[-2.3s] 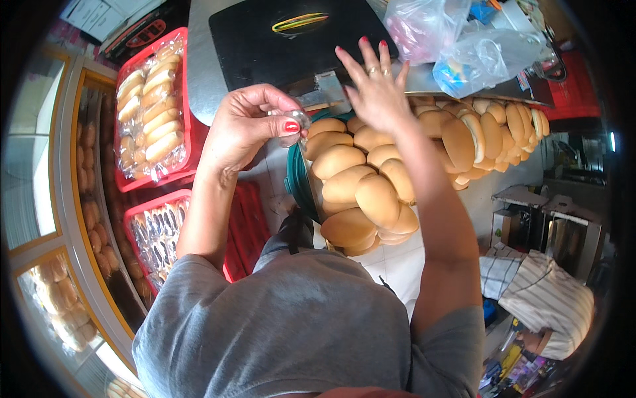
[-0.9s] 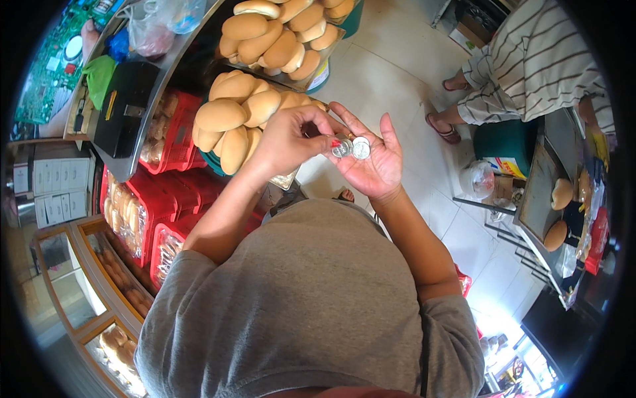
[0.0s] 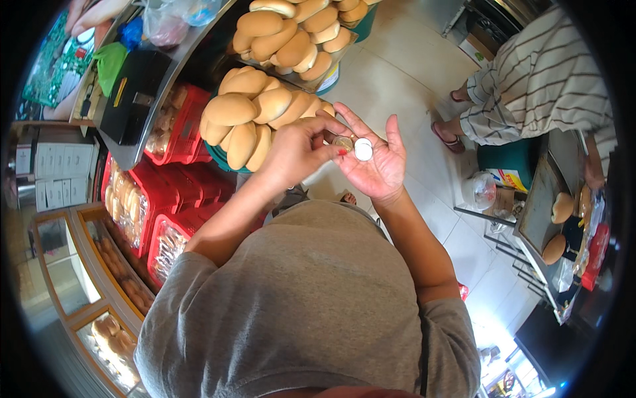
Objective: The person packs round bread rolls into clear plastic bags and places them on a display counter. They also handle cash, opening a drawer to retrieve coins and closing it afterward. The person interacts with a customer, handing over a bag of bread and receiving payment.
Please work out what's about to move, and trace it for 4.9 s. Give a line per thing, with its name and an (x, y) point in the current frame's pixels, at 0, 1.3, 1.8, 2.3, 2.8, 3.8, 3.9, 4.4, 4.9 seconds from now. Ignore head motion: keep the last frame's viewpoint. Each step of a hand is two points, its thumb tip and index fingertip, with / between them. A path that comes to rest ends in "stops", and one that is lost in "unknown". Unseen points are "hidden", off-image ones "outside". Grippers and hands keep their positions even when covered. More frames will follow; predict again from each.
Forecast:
black metal cash box: (135, 96) (135, 96) (135, 96) (127, 99) (107, 105) (163, 107) (163, 107) hidden hidden
handful of coins: (342, 145) (190, 145) hidden hidden hidden hidden hidden hidden (538, 273)
single silver coin: (364, 150) (240, 132) (211, 130) (213, 116) hidden hidden hidden hidden hidden
left hand: (337, 146)/(333, 140) (165, 141)/(190, 120) (216, 136)/(205, 140) (165, 101)/(163, 105) (110, 79)/(120, 79) (381, 198)/(389, 198) (411, 203)/(416, 208) (495, 255)/(496, 253) (541, 271)/(537, 274)
right hand: (394, 114)/(337, 106) (238, 96)/(212, 120) (208, 96)/(187, 125) (211, 116)/(209, 118) (168, 89)/(170, 93) (440, 214)/(438, 209) (462, 241)/(460, 234) (511, 292)/(510, 288) (462, 319)/(459, 317)

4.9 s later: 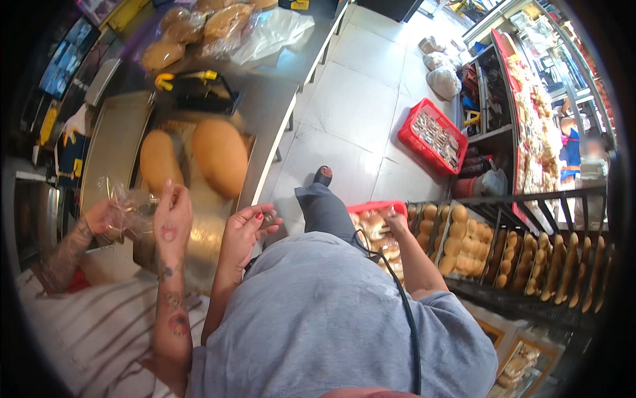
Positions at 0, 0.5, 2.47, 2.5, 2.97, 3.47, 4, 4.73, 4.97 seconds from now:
handful of coins: (268, 216) (409, 55) hidden hidden hidden hidden hidden hidden hidden
left hand: (262, 214)/(272, 208) (406, 44)/(412, 50) (586, 120)/(586, 120) (586, 120)/(585, 120) unknown
right hand: (384, 216)/(383, 216) (415, 131)/(412, 133) (509, 146)/(502, 152) (510, 145)/(503, 151) (512, 143)/(504, 148) (514, 138)/(508, 148) (392, 42)/(385, 40) outside outside

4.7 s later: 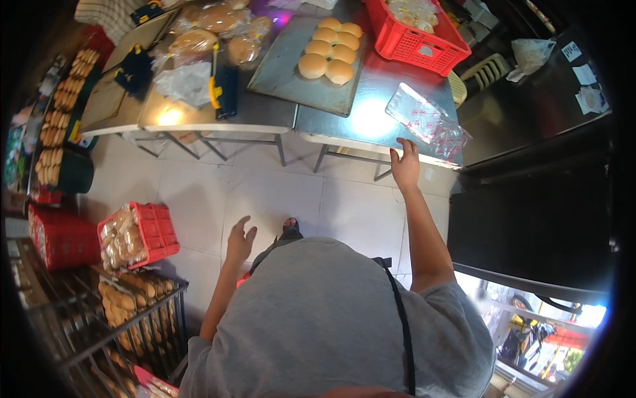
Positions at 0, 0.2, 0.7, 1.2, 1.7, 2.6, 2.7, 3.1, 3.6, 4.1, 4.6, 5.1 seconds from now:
clear plastic bag: (425, 119) (425, 119) (425, 119) (421, 126) (399, 95) (368, 39) (369, 49) (372, 87) (384, 88) (342, 57) (381, 29) (381, 29)
left hand: (255, 229)/(249, 219) (290, 174)/(290, 163) (399, 108)/(403, 103) (400, 110)/(398, 105) (389, 73)/(387, 75) (356, 42)/(354, 38) (364, 38)/(366, 29) (367, 54)/(371, 47) (376, 47)/(374, 57) (371, 42)/(368, 45) (306, 44)/(305, 55) (321, 46)/(321, 57)
right hand: (393, 151)/(400, 140) (404, 127)/(415, 118) (392, 121)/(419, 109) (388, 119)/(416, 109) (390, 120)/(408, 106) (374, 42)/(370, 40) (371, 50)/(368, 49) (371, 59)/(376, 62) (413, 33)/(403, 37) (371, 85)/(370, 90) (373, 67)/(371, 71) (360, 59)/(356, 67)

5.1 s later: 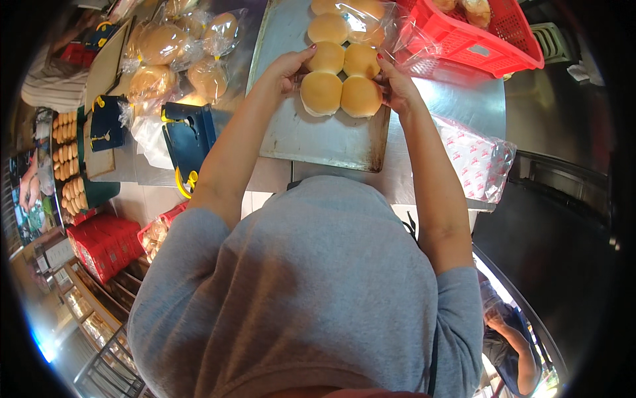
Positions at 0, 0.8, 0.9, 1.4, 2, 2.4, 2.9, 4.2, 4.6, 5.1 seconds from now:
clear plastic bag: (397, 38) (397, 38) (397, 38) (397, 38) (451, 80) (446, 95) (430, 119) (356, 83) (389, 80) (379, 82)
joined pair of round bread rolls: (323, 78) (323, 68) (323, 62) (297, 58) (278, 75) (269, 59) (397, 84) (350, 85) (349, 91) (386, 87)
joined pair of round bread rolls: (361, 81) (369, 73) (373, 66) (358, 64) (305, 48) (305, 48) (305, 48) (292, 66) (322, 80) (349, 80)
left hand: (315, 45)/(319, 59) (319, 44)/(316, 32) (304, 29)/(317, 22) (285, 28)/(293, 13) (268, 79)/(262, 44) (232, 57)/(239, 31) (376, 100)/(359, 43) (278, 87)/(276, 56) (313, 109)/(303, 72) (340, 101)/(326, 67)
right hand: (378, 58)/(373, 65) (388, 60)/(388, 46) (398, 48)/(385, 37) (378, 39)/(376, 28) (494, 95)/(490, 104) (496, 113)/(487, 88) (444, 129)/(444, 81) (377, 88)/(371, 58) (362, 80)/(361, 43) (337, 102)/(335, 61)

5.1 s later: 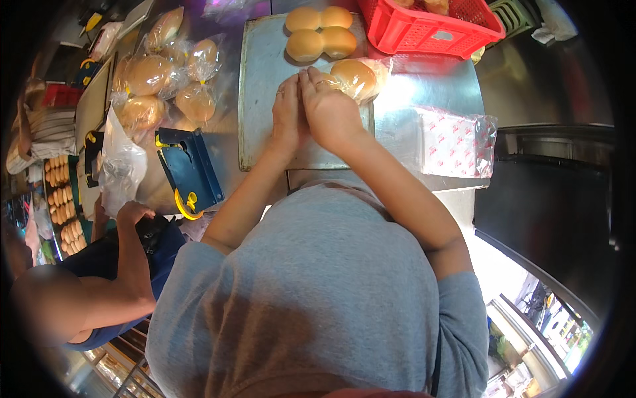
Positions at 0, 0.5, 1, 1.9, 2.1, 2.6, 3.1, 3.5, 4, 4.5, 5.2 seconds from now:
clear plastic bag: (356, 82) (363, 84) (289, 93) (315, 107) (320, 105) (314, 110) (323, 113) (336, 118) (324, 117) (333, 112) (334, 114)
joined pair of round bread rolls: (362, 82) (364, 86) (345, 101) (328, 117) (335, 116) (323, 123) (328, 129) (338, 135) (340, 131) (343, 127) (338, 129)
joined pair of round bread rolls: (328, 83) (347, 73) (326, 85) (302, 100) (315, 97) (301, 104) (312, 107) (329, 113) (319, 109) (323, 103) (339, 103)
left hand: (322, 105)/(305, 75) (352, 95)/(362, 61) (297, 113)/(299, 75) (296, 121)/(297, 95) (311, 111)/(314, 84) (297, 118)/(292, 99) (309, 118)/(306, 106) (316, 125)/(314, 111) (298, 128)/(302, 96) (313, 116)/(309, 87) (315, 109)/(312, 94)
right hand: (320, 106)/(312, 68) (374, 76)/(357, 31) (288, 95)/(270, 54) (347, 88)/(344, 78) (340, 93)/(337, 81) (344, 82)/(345, 83) (331, 108)/(344, 76) (362, 81)/(352, 85) (341, 119)/(348, 90) (387, 87)/(367, 85) (362, 101)/(366, 88)

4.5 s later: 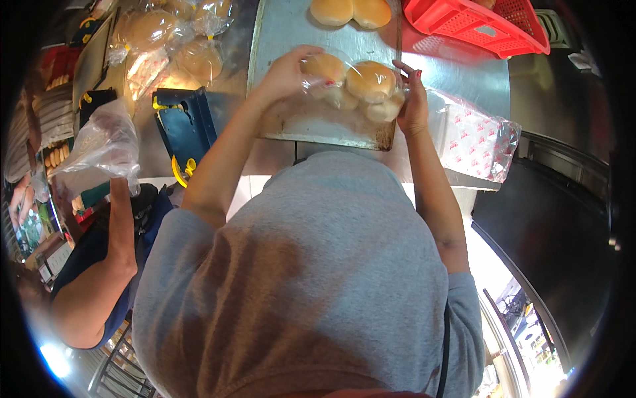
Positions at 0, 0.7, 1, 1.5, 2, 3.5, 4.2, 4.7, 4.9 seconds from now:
clear plastic bag: (356, 86) (356, 87) (365, 91) (371, 45) (355, 46) (367, 71) (355, 109) (360, 68) (350, 68)
joined pair of round bread rolls: (364, 102) (358, 104) (369, 101) (354, 64) (336, 61) (366, 81) (355, 125) (360, 86) (349, 85)
joined pair of round bread rolls: (348, 76) (364, 78) (364, 75) (378, 50) (366, 54) (367, 56) (351, 96) (350, 49) (339, 49)
left hand: (333, 86)/(332, 54) (336, 79)/(334, 61) (342, 65)/(346, 56) (356, 39)/(354, 29) (329, 34)/(323, 23) (352, 25)/outside (333, 117)/(345, 81) (306, 68)/(323, 45) (313, 81)/(311, 47)
right hand: (419, 70)/(396, 61) (390, 80)/(395, 65) (346, 60)/(359, 43) (409, 26)/(406, 22) (410, 43)/(407, 26) (411, 63)/(395, 55) (406, 78)/(383, 71) (419, 37)/(399, 32) (419, 41)/(390, 34)

